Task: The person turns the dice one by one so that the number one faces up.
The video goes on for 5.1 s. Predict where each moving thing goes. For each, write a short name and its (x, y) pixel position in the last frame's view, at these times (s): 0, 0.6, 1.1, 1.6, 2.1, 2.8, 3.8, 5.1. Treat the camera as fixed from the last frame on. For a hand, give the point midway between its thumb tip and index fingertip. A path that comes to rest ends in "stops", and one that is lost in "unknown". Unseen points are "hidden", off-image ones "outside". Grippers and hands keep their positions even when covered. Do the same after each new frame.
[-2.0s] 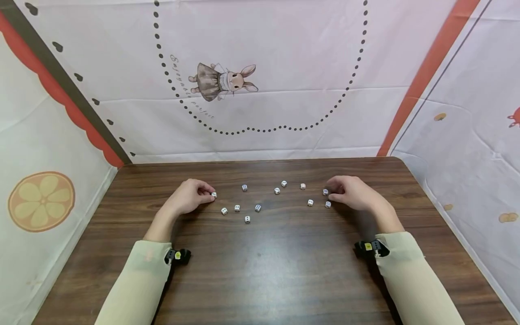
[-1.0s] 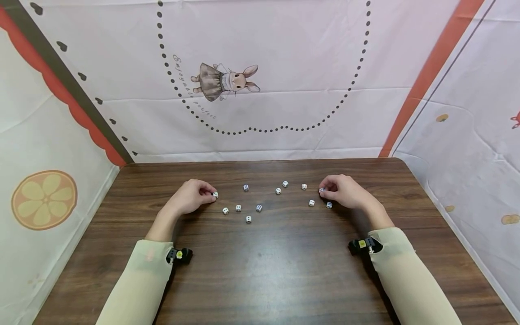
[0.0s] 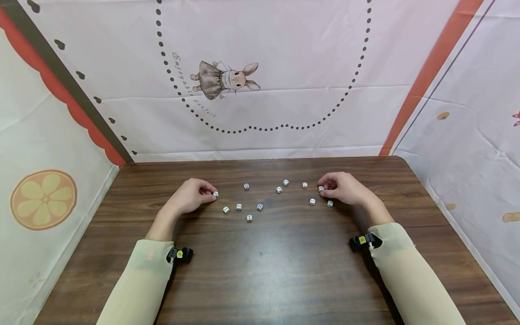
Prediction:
right hand: (317, 189) (316, 190) (316, 188) (315, 186) (315, 185) (318, 190) (324, 205) (320, 198)

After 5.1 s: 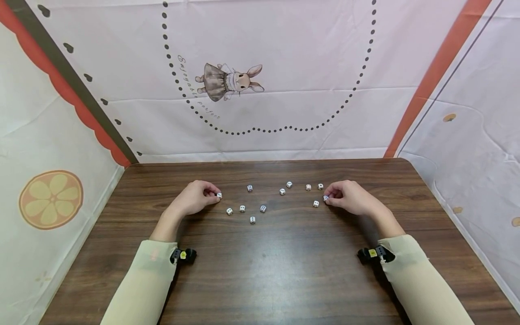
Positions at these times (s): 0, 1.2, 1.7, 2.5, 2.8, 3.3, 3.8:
right hand: (324, 200) (319, 201) (320, 202) (323, 202) (319, 194) (309, 187) (304, 189)

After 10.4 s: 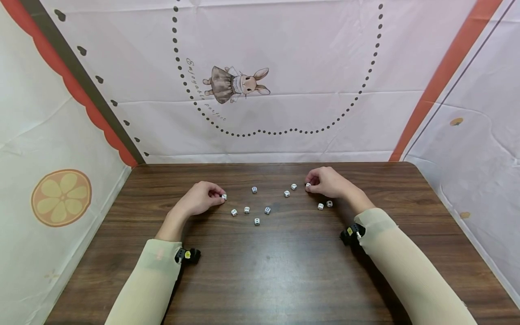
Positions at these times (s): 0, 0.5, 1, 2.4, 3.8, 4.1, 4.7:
right hand: (304, 187) (305, 187) (304, 188) (315, 195) (313, 207) stops

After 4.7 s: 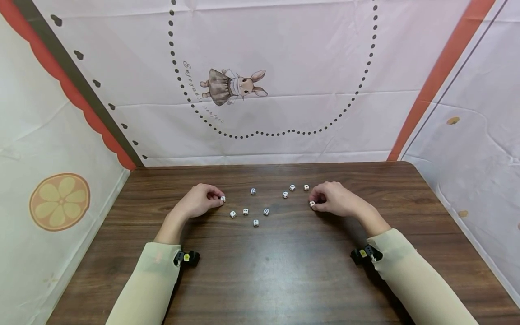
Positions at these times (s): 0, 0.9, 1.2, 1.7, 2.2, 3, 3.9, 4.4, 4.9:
right hand: (310, 206) (297, 189) (290, 187) (287, 189) stops

